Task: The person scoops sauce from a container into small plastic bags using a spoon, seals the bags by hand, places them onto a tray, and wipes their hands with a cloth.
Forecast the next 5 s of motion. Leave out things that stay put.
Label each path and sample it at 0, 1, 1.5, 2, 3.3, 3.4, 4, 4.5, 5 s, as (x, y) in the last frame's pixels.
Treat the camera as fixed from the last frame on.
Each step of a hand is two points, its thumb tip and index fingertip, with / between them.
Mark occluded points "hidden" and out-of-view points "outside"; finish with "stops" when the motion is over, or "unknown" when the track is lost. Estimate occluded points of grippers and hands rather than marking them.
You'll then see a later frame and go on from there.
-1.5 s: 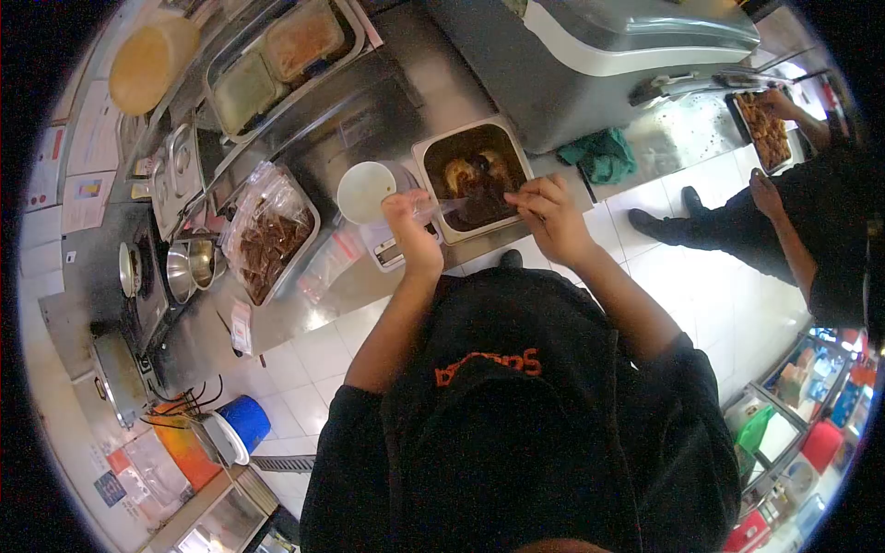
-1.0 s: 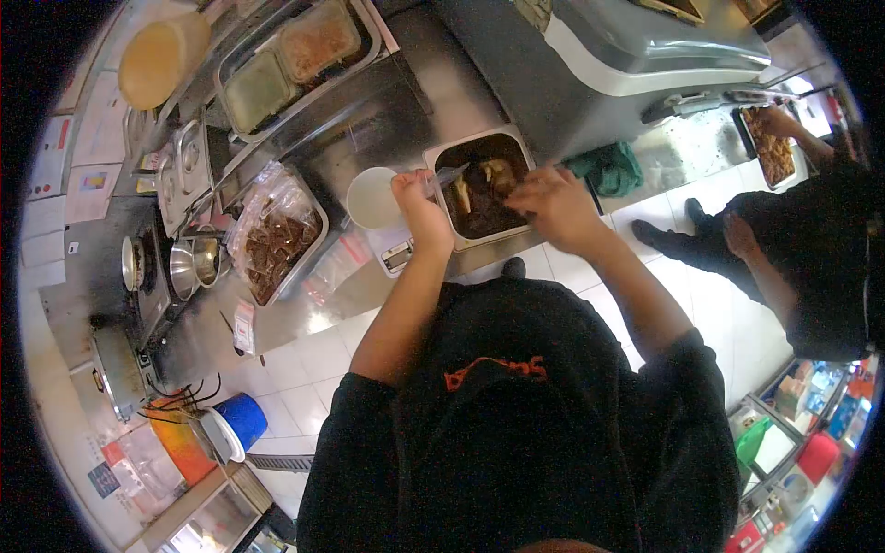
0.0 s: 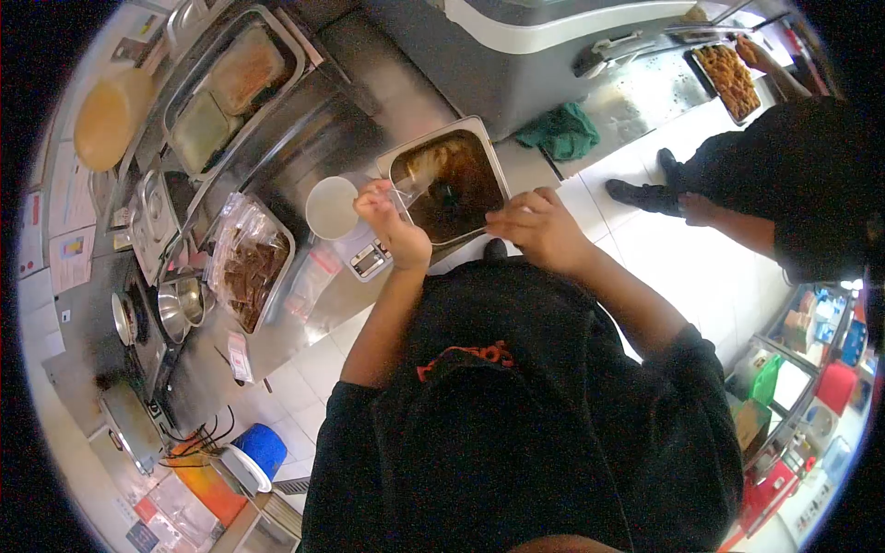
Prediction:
black long-handled spoon: (477, 214) (483, 193) (477, 194) (472, 194) (487, 209) (485, 213) (503, 209) (512, 191) (517, 178)
small clear zip bag: (408, 191) (415, 193) (416, 190) (423, 189) (421, 193) (420, 192) (426, 189) (408, 194) (397, 200)
left hand: (383, 200)/(383, 196) (389, 201)/(387, 195) (392, 201)/(389, 196) (392, 200)/(390, 193) (394, 205)/(388, 197) (393, 205)/(388, 197) (401, 204)/(398, 198) (383, 186)/(380, 185) (412, 192)/(375, 190)
right hand: (518, 234)/(493, 223) (507, 233)/(492, 214) (516, 250)/(493, 233) (506, 232)/(486, 217) (516, 226)/(502, 213) (505, 233)/(496, 219) (524, 202)/(514, 199) (549, 190)/(547, 188) (559, 179)/(555, 178)

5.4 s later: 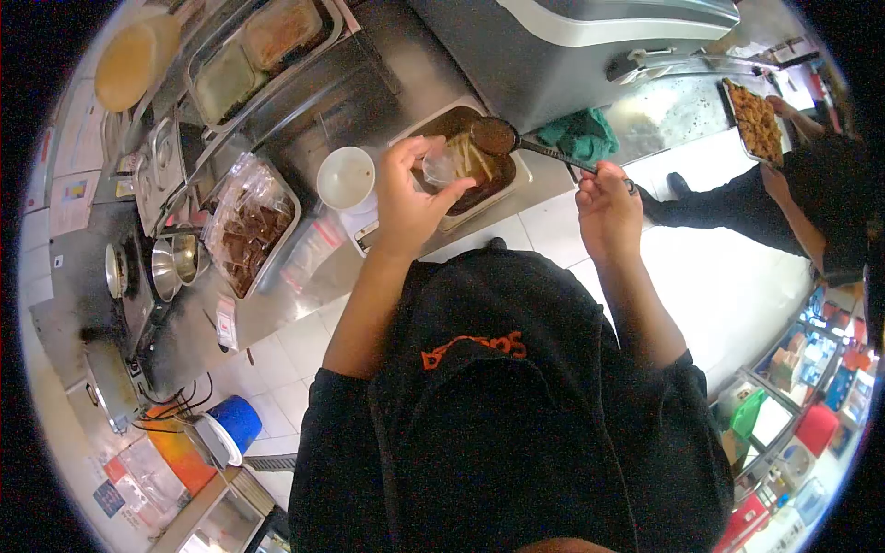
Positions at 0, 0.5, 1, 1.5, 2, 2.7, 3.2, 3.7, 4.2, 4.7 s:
black long-handled spoon: (552, 153) (542, 161) (516, 191) (525, 157) (474, 175) (511, 172) (497, 173) (485, 186) (495, 178) (499, 179)
small clear zip bag: (441, 167) (448, 159) (438, 157) (437, 160) (371, 208) (384, 209) (414, 170) (407, 176) (384, 219) (376, 221)
left hand: (470, 182)/(419, 138) (491, 171)/(420, 121) (483, 166)/(415, 118) (472, 171)/(404, 128) (403, 210)/(339, 189) (412, 215)/(347, 189) (447, 181)/(367, 140) (439, 181)/(358, 140) (412, 221)/(355, 198) (403, 228)/(343, 205)
right hand: (605, 170)/(604, 166) (609, 191)/(613, 183) (568, 233)/(572, 237) (592, 185)/(591, 185) (501, 184)/(492, 173) (554, 165)/(549, 165) (568, 199)/(566, 198) (546, 211)/(550, 213) (512, 184)/(507, 178) (531, 164)/(528, 166)

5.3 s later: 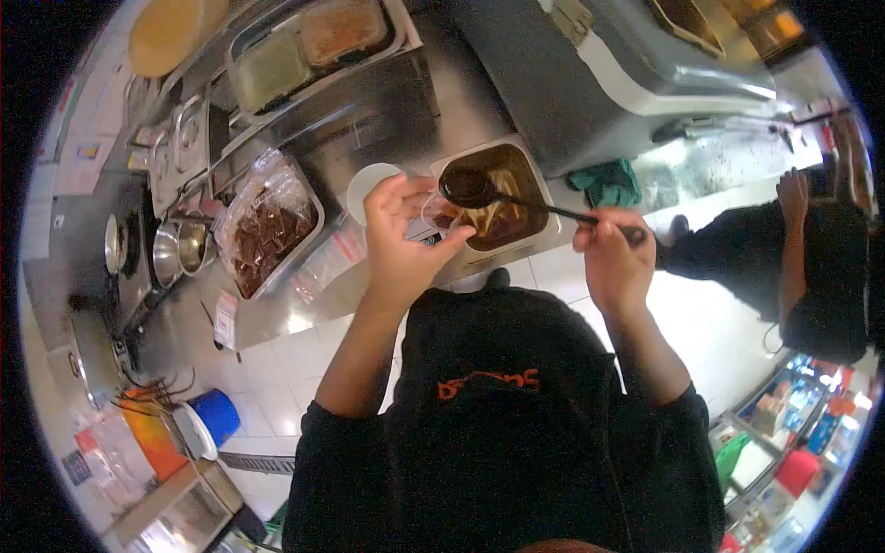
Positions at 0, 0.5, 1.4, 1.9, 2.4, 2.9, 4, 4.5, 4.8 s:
black long-handled spoon: (542, 207) (534, 238) (533, 227) stops
small clear zip bag: (441, 212) (437, 215) (498, 209) (515, 180) (512, 187) (515, 197) (478, 180) (540, 156) (520, 162)
green cloth: (606, 182) (606, 182) (606, 182) (606, 182) (606, 182) (606, 182) (609, 179) (537, 194) (535, 199)
left hand: (470, 231)/(403, 175) (466, 229)/(390, 164) (521, 245)/(489, 152) (492, 187)/(495, 180) (494, 178)/(489, 184) (513, 185)/(508, 188) (462, 157)/(463, 159) (553, 184)/(553, 176) (534, 198)/(531, 205)
right hand: (605, 225)/(603, 219) (575, 275)/(576, 278) (535, 205)/(515, 205) (553, 165)/(550, 142) (548, 181)/(544, 162) (529, 186)/(524, 151) (625, 198)/(630, 178) (577, 225)/(591, 172) (581, 220)/(598, 173)

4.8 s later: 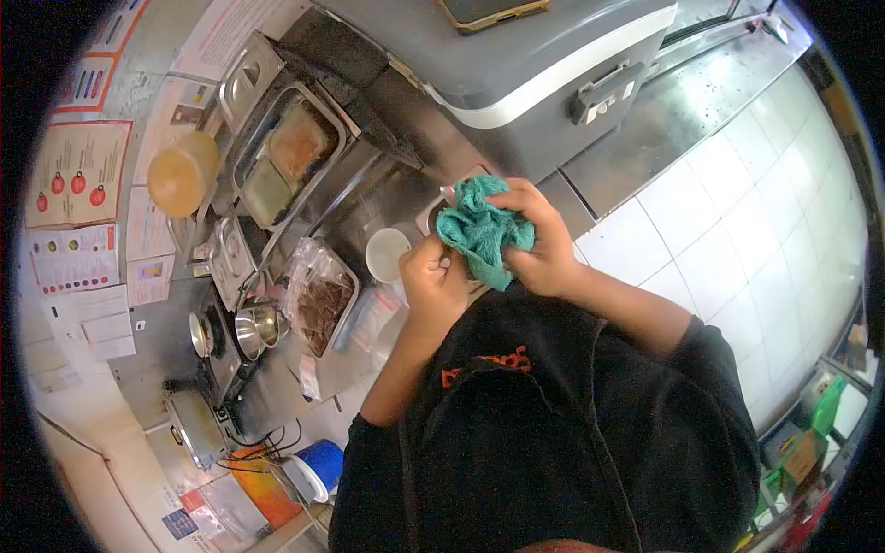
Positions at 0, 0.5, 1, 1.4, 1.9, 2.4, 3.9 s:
small clear zip bag: (448, 207) (455, 227) (444, 257) (353, 268) (294, 337) (291, 321) (291, 321)
green cloth: (484, 228) (490, 286) (589, 188) (581, 207) (580, 230) (421, 302) (312, 364)
left hand: (459, 238)/(462, 243) (429, 231)/(439, 233) (400, 253)/(409, 245) (314, 285)/(319, 281) (274, 341)/(277, 339) (326, 327)/(315, 315) (333, 367)/(307, 356)
right hand: (504, 241)/(490, 199) (507, 293)/(494, 269) (623, 166)/(569, 146) (674, 194)/(596, 167) (609, 236)/(585, 186) (447, 292)/(424, 258) (386, 366)/(389, 355)

